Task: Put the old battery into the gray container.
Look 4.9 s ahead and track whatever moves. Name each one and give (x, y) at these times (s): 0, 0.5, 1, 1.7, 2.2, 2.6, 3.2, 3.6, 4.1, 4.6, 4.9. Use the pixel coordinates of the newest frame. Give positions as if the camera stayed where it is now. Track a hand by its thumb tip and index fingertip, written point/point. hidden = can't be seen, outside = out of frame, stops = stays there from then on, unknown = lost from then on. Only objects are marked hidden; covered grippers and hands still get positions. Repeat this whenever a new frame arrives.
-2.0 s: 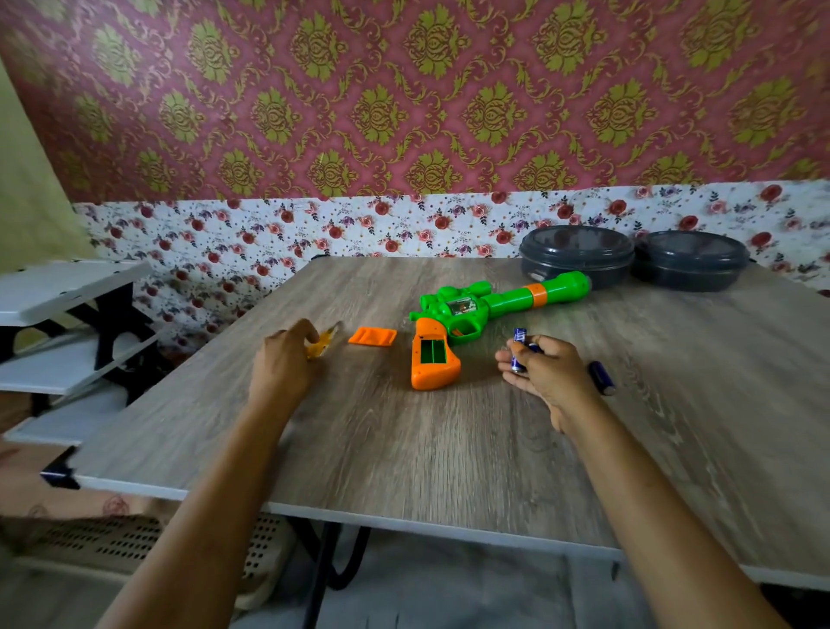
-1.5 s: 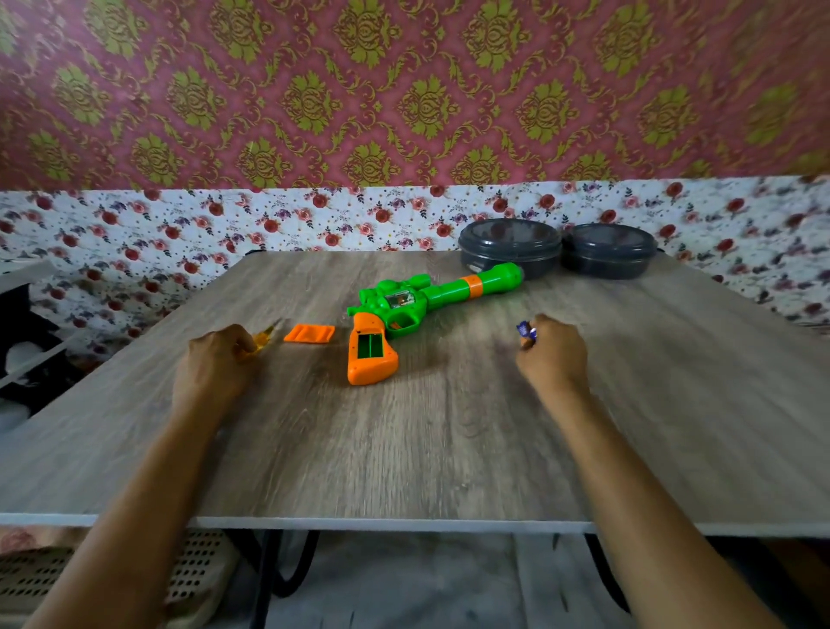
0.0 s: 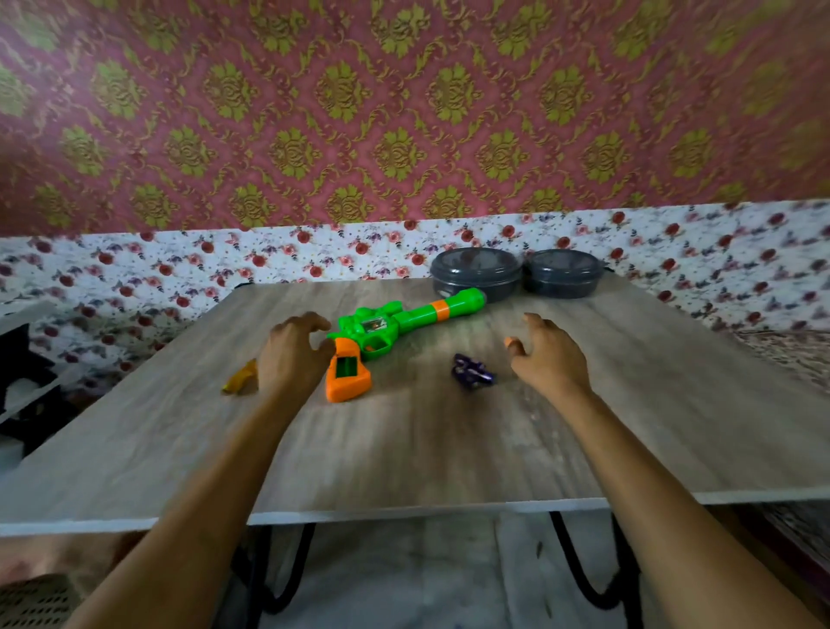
smaller gray container: (562, 284) (562, 284) (569, 286) (606, 387) (602, 392) (621, 386) (636, 388) (617, 372) (620, 368) (615, 368) (624, 370)
smaller gray lid: (563, 263) (563, 263) (569, 263) (610, 345) (603, 346) (614, 343) (623, 346) (599, 285) (546, 306) (557, 312) (557, 312)
left hand: (329, 338)/(326, 322) (537, 305)/(537, 278) (552, 288)/(557, 272) (560, 346)/(605, 336) (595, 399)/(583, 355) (634, 384)/(622, 351) (649, 388)/(611, 368) (609, 249)/(584, 255) (518, 295)/(509, 293) (496, 332)/(498, 335) (461, 379)/(475, 349)
right hand: (513, 335)/(527, 314) (588, 308)/(603, 293) (599, 302)/(614, 289) (627, 408)/(666, 356) (582, 417)/(674, 361) (605, 398)/(675, 358) (619, 408)/(672, 365) (612, 408)/(700, 358) (619, 383)/(681, 348) (628, 378)/(695, 353) (564, 357)/(569, 326)

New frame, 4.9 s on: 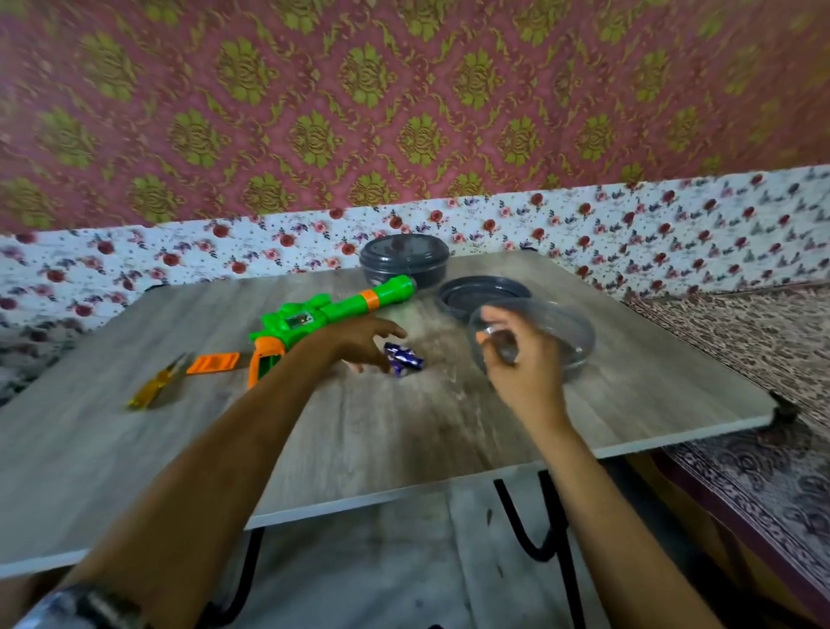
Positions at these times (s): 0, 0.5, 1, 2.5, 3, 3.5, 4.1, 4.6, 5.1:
purple batteries: (403, 358) (402, 362) (408, 364) (527, 337) (523, 324) (523, 324) (523, 324) hidden hidden
smaller gray container: (547, 340) (547, 340) (547, 340) (547, 340) (535, 335) (534, 334) (535, 349) (533, 356) (528, 358)
smaller gray lid: (482, 294) (482, 294) (482, 294) (482, 294) (484, 291) (478, 252) (475, 308) (529, 320) (525, 322)
left hand: (390, 367)/(403, 335) (396, 377)/(404, 352) (390, 374)/(399, 363) (504, 344)/(510, 339) (451, 318)/(465, 308) (461, 251)/(464, 242) (427, 294)/(436, 285) (496, 310)/(482, 322) (485, 303)/(483, 315)
right hand: (479, 336)/(483, 306) (414, 365)/(413, 358) (408, 376)/(404, 359) (540, 340)/(533, 334) (568, 327)/(587, 312) (568, 325)/(586, 309) (572, 324)/(577, 326) (580, 322)/(573, 329) (576, 315)/(575, 338)

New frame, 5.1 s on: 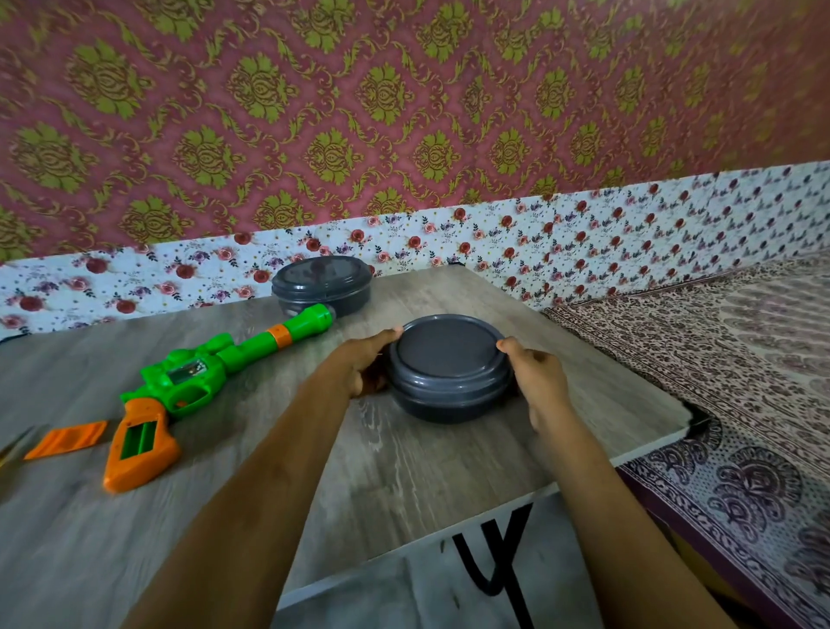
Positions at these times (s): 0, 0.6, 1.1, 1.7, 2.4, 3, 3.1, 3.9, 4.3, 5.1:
smaller gray container: (449, 396) (444, 399) (448, 401) (443, 399) (432, 314) (426, 282) (422, 281) (429, 280) stops
smaller gray lid: (449, 350) (445, 352) (447, 353) (441, 354) (432, 285) (424, 260) (421, 259) (430, 261) stops
larger gray container: (324, 297) (324, 297) (324, 297) (324, 297) (324, 297) (324, 297) (324, 297) (314, 283) (356, 284) (496, 403)
larger gray lid: (322, 275) (322, 275) (322, 275) (322, 275) (322, 275) (322, 275) (322, 275) (316, 256) (358, 248) (493, 347)
left hand: (405, 334)/(403, 346) (396, 332)/(393, 352) (414, 362)/(405, 363) (412, 351)/(397, 319) (414, 302)/(415, 286) (410, 278)/(411, 264) (408, 285)/(409, 260) (290, 264)/(279, 272) (322, 256)/(311, 266) (436, 356)/(416, 345)
right hand: (497, 340)/(500, 363) (496, 336)/(491, 364) (477, 353)/(484, 365) (472, 353)/(498, 311) (451, 309)/(452, 277) (440, 278)/(449, 252) (437, 280)/(442, 253) (342, 262)/(360, 276) (391, 255)/(408, 263) (513, 393)/(544, 373)

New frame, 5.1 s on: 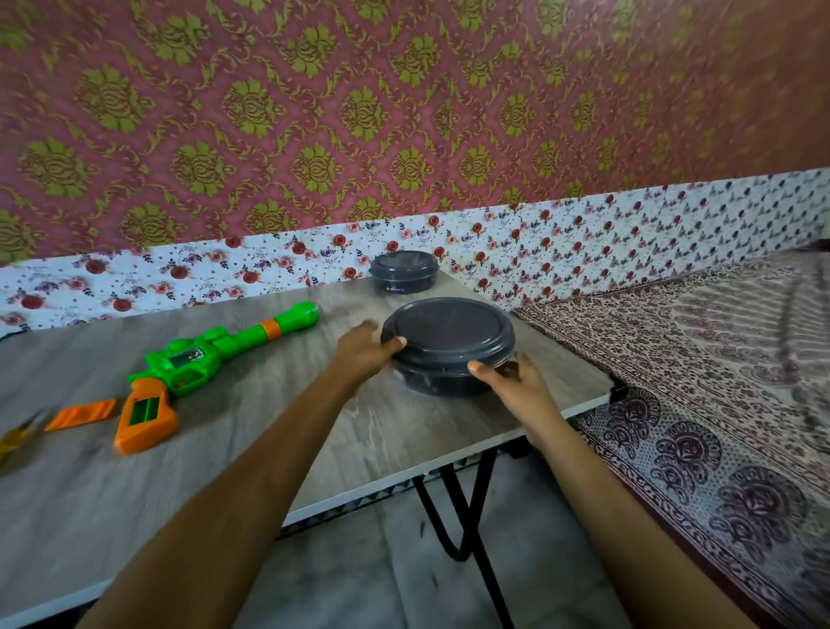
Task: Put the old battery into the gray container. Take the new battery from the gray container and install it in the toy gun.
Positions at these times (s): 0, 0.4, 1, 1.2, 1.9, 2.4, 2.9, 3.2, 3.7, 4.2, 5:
gold and black batteries: hidden hidden hidden (415, 384) (415, 384) (415, 384) (415, 384) (422, 375) (423, 350) (262, 363) (276, 390)
larger gray container: (449, 371) (454, 372) (452, 375) (443, 353) stops
larger gray lid: (449, 328) (450, 329) (452, 331) (435, 284) (359, 304) (376, 311) (369, 314) stops
left hand: (404, 339)/(388, 331) (452, 374)/(456, 331) (453, 363)/(442, 348) (434, 290)/(431, 279) (336, 302)/(328, 301) (355, 324)/(340, 323) (408, 358)/(420, 342) (414, 365)/(416, 354) (413, 354)/(418, 349) (265, 365)/(266, 357) (258, 383)/(263, 373)
right hand: (466, 366)/(496, 353) (442, 383)/(520, 334) (443, 387)/(505, 336) (441, 390)/(513, 338) (465, 348)/(511, 325) (467, 349)/(511, 326) (426, 351)/(444, 350) (427, 363)/(439, 356) (444, 350)/(454, 343) (309, 362)/(325, 369) (309, 379)/(321, 379)

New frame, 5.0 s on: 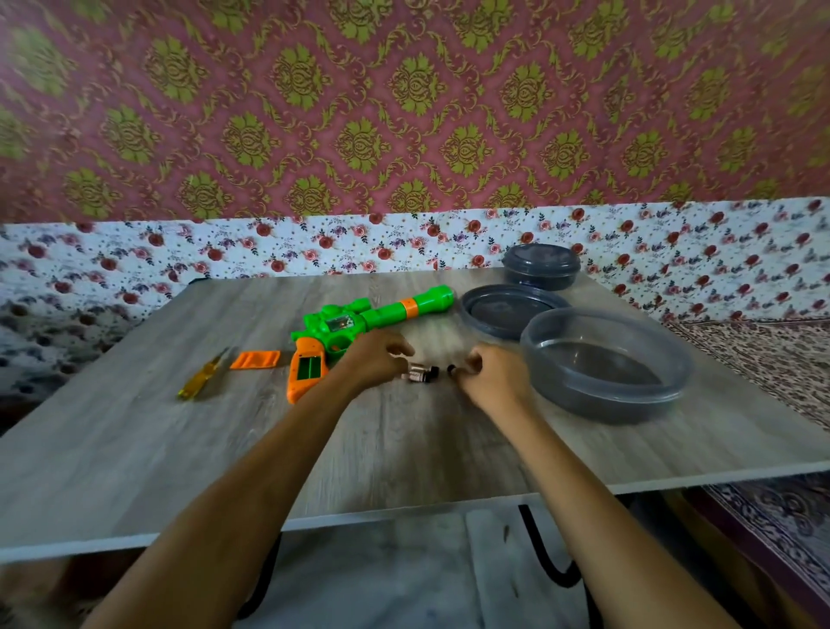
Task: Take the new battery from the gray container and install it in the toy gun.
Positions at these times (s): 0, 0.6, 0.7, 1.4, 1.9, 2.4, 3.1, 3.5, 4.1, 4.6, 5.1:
green and orange toy gun: (342, 327) (341, 328) (341, 328) (344, 309) (346, 302) (344, 309) (337, 277) (352, 279) (347, 293) (347, 304) (340, 301)
gold and black batteries: (427, 372) (416, 375) (414, 375) (398, 362) (383, 344) (378, 335) (357, 332) (346, 342) (328, 362) (326, 372) (330, 373)
left hand: (406, 362)/(409, 351) (333, 358)/(300, 349) (337, 362)/(302, 355) (328, 348)/(301, 352) (293, 321)/(320, 335) (295, 329)/(318, 342) (289, 316)/(315, 324) (300, 315)/(313, 322) (302, 330)/(316, 337) stops
right hand: (456, 367)/(466, 369) (418, 381)/(430, 350) (414, 382)/(419, 352) (413, 372)/(413, 354) (385, 346)/(371, 343) (376, 337)/(368, 328) (364, 330)/(355, 312) (338, 342)/(337, 321) (332, 369)/(324, 341) (326, 379)/(322, 355) (330, 381)/(325, 364)

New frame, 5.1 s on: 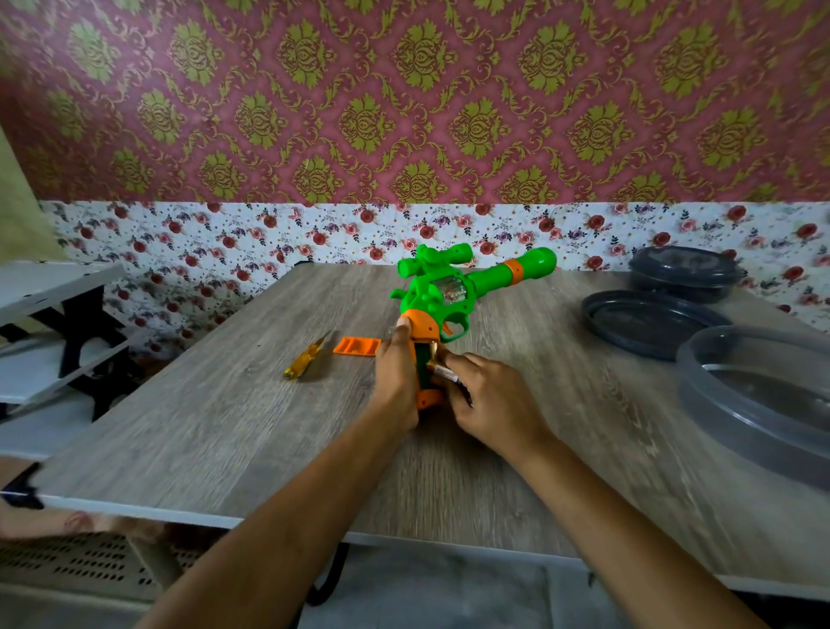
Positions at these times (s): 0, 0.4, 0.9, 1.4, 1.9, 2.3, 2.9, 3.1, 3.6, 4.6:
green and orange toy gun: (449, 293) (454, 291) (455, 299) (457, 289) (455, 292) (484, 300) (480, 303) (463, 301) (440, 299) (455, 293)
gold and black batteries: (444, 371) (444, 365) (439, 366) (441, 356) (461, 366) (478, 354) (465, 345) (465, 342) (460, 367) (473, 344)
left hand: (404, 320)/(420, 332) (409, 318)/(426, 330) (411, 323)/(426, 338) (411, 317)/(427, 332) (410, 316)/(427, 325) (431, 319)/(439, 326) (432, 323)/(450, 339) (417, 322)/(438, 335) (401, 316)/(413, 331) (414, 308)/(428, 327)
right hand: (441, 380)/(434, 360) (443, 368)/(432, 330) (437, 373)/(432, 342) (490, 311)/(500, 362) (433, 362)/(440, 334) (448, 347)/(462, 343) (453, 350)/(464, 338) (451, 343)/(458, 340) (445, 374)/(443, 354) (449, 339)/(455, 365)

